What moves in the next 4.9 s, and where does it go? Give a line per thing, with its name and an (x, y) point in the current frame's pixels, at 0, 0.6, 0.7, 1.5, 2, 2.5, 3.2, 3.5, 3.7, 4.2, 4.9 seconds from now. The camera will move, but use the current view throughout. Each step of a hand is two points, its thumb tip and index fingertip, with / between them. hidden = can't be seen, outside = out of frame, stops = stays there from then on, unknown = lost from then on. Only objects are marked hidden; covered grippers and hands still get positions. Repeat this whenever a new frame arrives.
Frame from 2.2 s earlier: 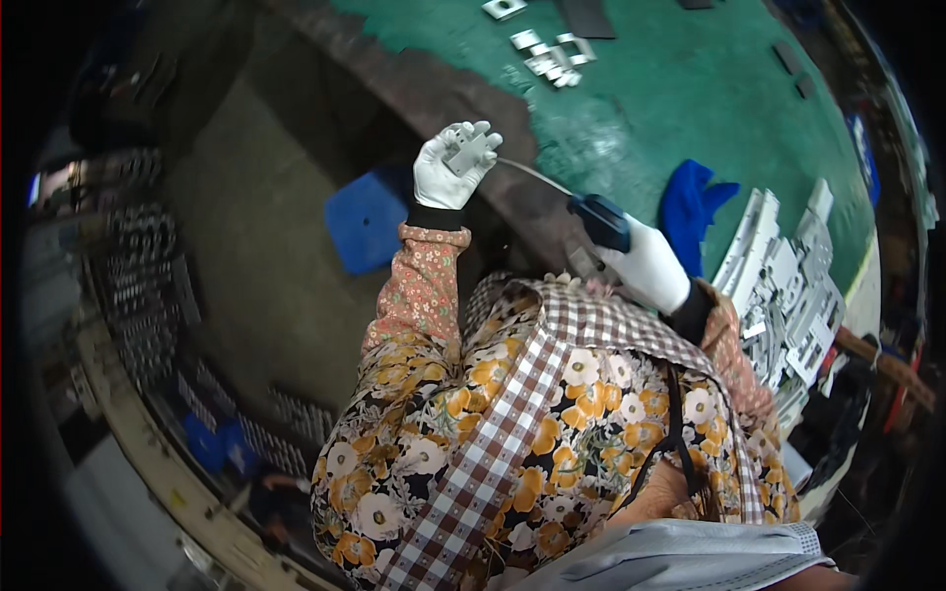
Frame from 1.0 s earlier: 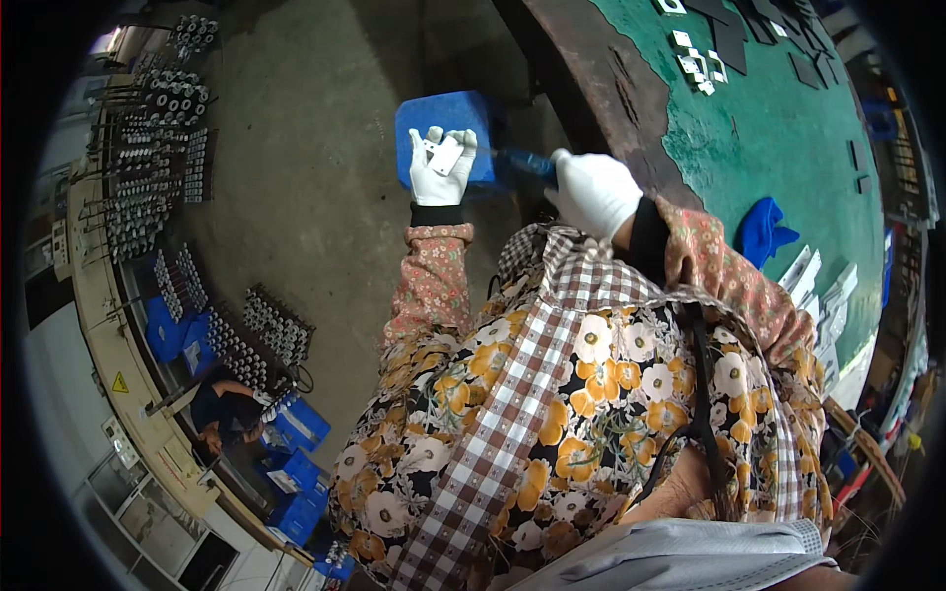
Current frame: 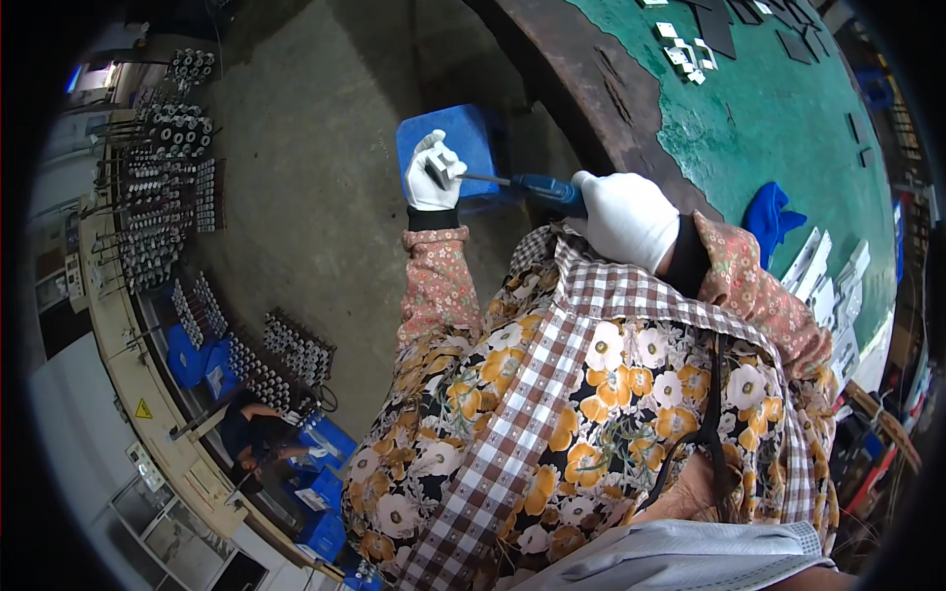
blue air blow gun: (550, 191) (524, 172) (524, 171) (534, 179) (554, 180) (570, 162) (565, 180) (584, 164) (602, 163) (661, 205) (729, 312)
flat metal block with holes: (442, 168) (447, 160) (454, 158) (440, 151) (443, 151) (440, 135) (447, 145) (461, 127) (477, 120) (555, 116) hidden
left hand: (433, 145)/(435, 131) (437, 131)/(439, 141) (444, 129)/(446, 139) (428, 128)/(434, 132) (437, 129)/(440, 132) (401, 105)/(457, 104) (429, 115)/(476, 102) (425, 91)/(460, 103) (455, 88)/(468, 100) (555, 97)/(548, 71) (723, 217)/(735, 221)
right hand: (579, 215)/(587, 196) (562, 191)/(568, 180) (564, 188)/(570, 176) (578, 190)/(579, 185) (584, 211)/(591, 192) (593, 200)/(604, 180) (598, 213)/(607, 192) (613, 196)/(623, 180) (620, 199)/(631, 177) (667, 240)/(683, 225) (715, 335)/(729, 320)

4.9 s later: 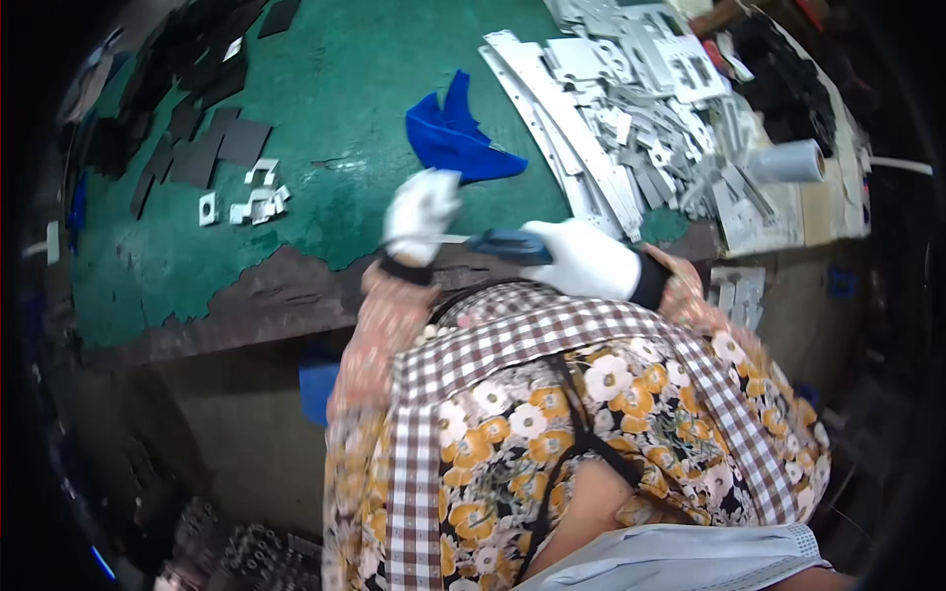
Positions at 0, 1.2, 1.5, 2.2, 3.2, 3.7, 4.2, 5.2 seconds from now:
blue air blow gun: (511, 245) (413, 224) (394, 312) (394, 354) (405, 372) (401, 371) (404, 370) (394, 358)
U-shaped metal bracket: (262, 173) (270, 267) (349, 359) (387, 393) (396, 410) (388, 407) (387, 408) (397, 407)
left hand: (440, 192)/(447, 180) (249, 278)/(260, 242) (319, 373)/(335, 344) (377, 410)/(381, 388) (393, 443)/(383, 415) (377, 434)/(377, 418) (377, 439)/(370, 417) (396, 421)/(379, 407)
right hand: (526, 272)/(522, 243) (431, 246)/(420, 229) (420, 297)/(414, 288) (407, 328)/(397, 324) (405, 343)/(402, 340) (401, 343)/(399, 339) (403, 338)/(399, 337) (408, 332)/(392, 330)

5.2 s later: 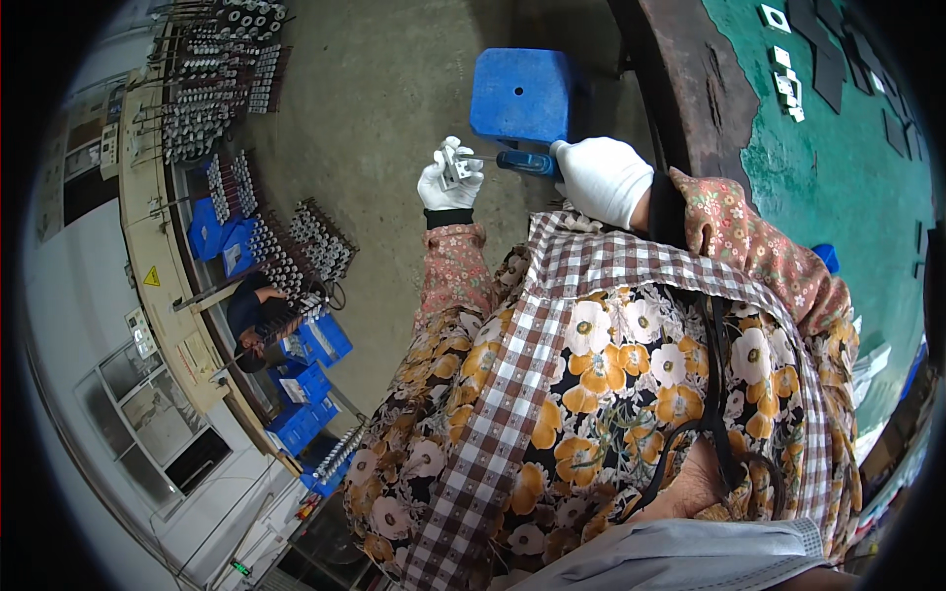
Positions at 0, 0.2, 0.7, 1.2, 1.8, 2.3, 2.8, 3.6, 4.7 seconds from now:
blue air blow gun: (528, 163) (528, 163) (529, 156) (533, 171) (543, 166) (554, 166) (566, 165) (559, 158) (562, 158)
U-shaped metal bracket: (457, 167) (457, 167) (458, 165) (438, 166) (452, 139) (438, 125) (445, 140) (431, 122) (433, 132)
left hand: (434, 166)/(448, 142) (436, 167)/(450, 145) (436, 164)/(454, 140) (411, 164)/(428, 147) (412, 121)/(437, 102) (427, 126)/(430, 111) (448, 140)/(433, 125) (440, 112)/(444, 100) (409, 113)/(433, 111)
right hand: (566, 181)/(564, 159) (567, 181)/(566, 159) (568, 178)/(569, 156) (581, 182)/(576, 168) (586, 186)/(584, 166) (596, 186)/(592, 165) (613, 190)/(611, 165) (606, 173)/(605, 158) (610, 176)/(607, 161)

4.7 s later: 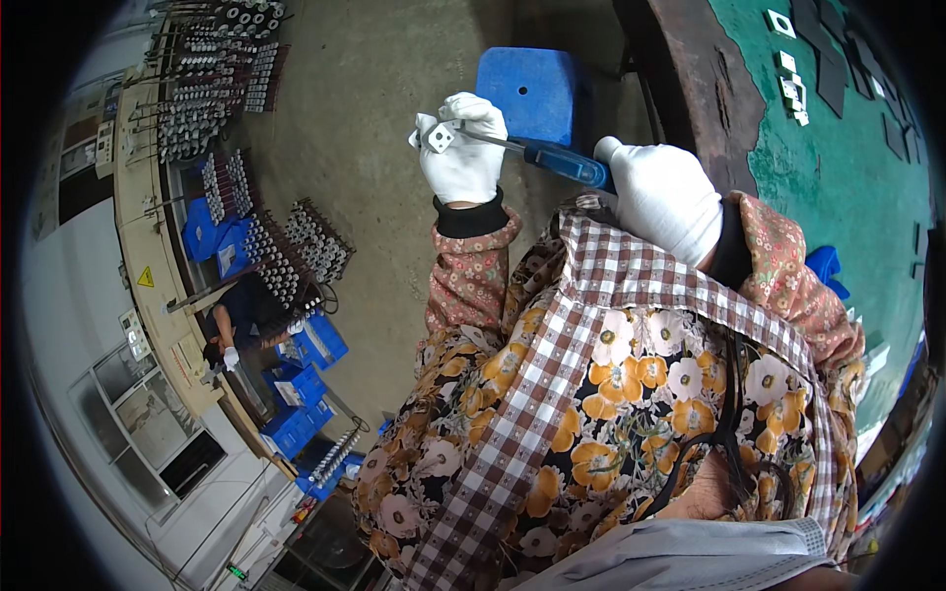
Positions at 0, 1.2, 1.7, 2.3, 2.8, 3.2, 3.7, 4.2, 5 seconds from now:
blue air blow gun: (568, 164) (606, 145) (604, 139) (607, 129) (667, 147) (717, 282) (752, 409) (798, 364) (812, 238)
U-shaped metal bracket: (436, 136) (506, 97) (516, 95) (528, 82) (543, 66) (697, 146) (790, 413) hidden hidden
left hand: (412, 115)/(437, 115) (490, 92)/(500, 74) (497, 83)/(510, 72) (505, 77)/(520, 73) (544, 75)/(539, 54) (702, 154)/(706, 151) (791, 407)/(793, 408) (855, 224)/(859, 215) outside
right hand: (616, 183)/(612, 168) (646, 172)/(650, 163) (641, 169)/(645, 153) (653, 151)/(655, 146) (679, 194)/(691, 183) (707, 317)/(722, 310) (745, 394)/(753, 398) (783, 352)/(789, 343) (785, 240)/(794, 231)

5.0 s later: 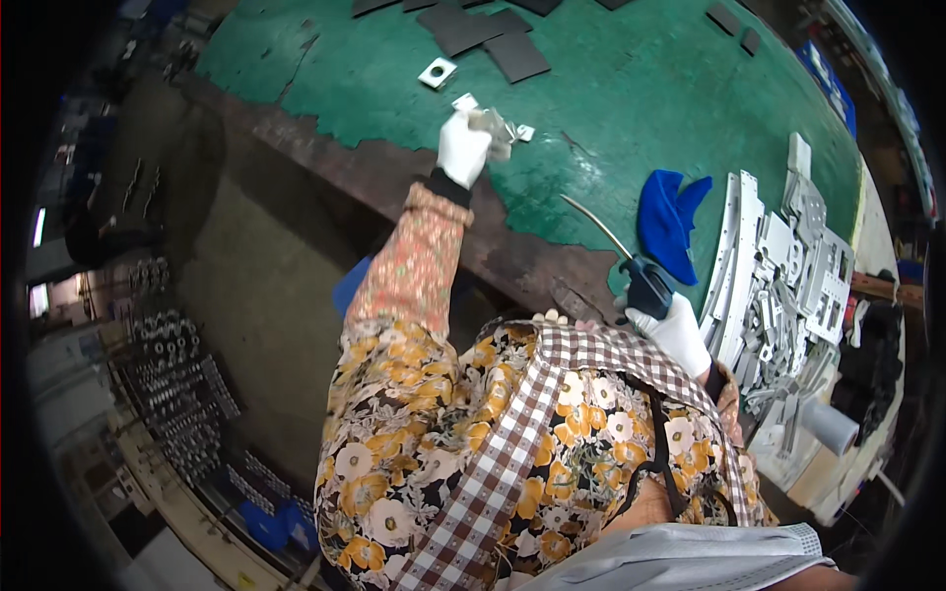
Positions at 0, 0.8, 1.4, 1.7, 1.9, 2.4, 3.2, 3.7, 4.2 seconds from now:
blue air blow gun: (645, 287) (485, 315) (489, 362) (485, 352) (484, 351) (480, 342) (477, 336) stops
stepped metal bracket: (492, 130) (431, 347) (456, 389) (462, 388) (464, 380) (461, 370) (459, 363) (452, 365) (450, 364)
left hand: (485, 140)/(490, 122) (434, 349)/(427, 342) (455, 392)/(447, 393) (460, 397)/(455, 390) (455, 386)/(452, 382) (450, 373)/(445, 372) (452, 364)/(447, 365) (444, 362)/(440, 367) (442, 361)/(439, 367)
right hand: (626, 314)/(632, 294) (513, 322)/(509, 307) (512, 349)/(508, 343) (512, 346)/(502, 335) (507, 336)/(502, 330) (505, 331)/(498, 323) (501, 324)/(495, 318) stops

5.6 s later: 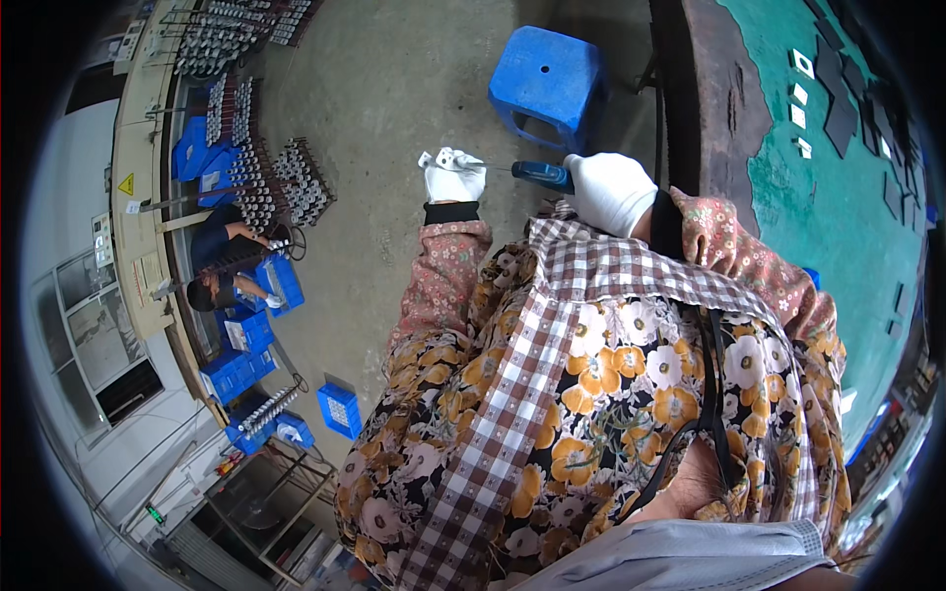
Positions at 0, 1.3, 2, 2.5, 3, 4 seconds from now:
blue air blow gun: (541, 174) hidden (542, 165) (540, 164) (543, 169) (564, 160)
stepped metal bracket: (449, 161) (453, 154) (461, 151) (460, 151) (447, 140) (474, 136)
left hand: (437, 144)/(441, 155) (447, 138)/(458, 143) (455, 136)/(465, 144) (455, 137)/(463, 150) (457, 122)/(457, 127) (490, 134)/(510, 109)

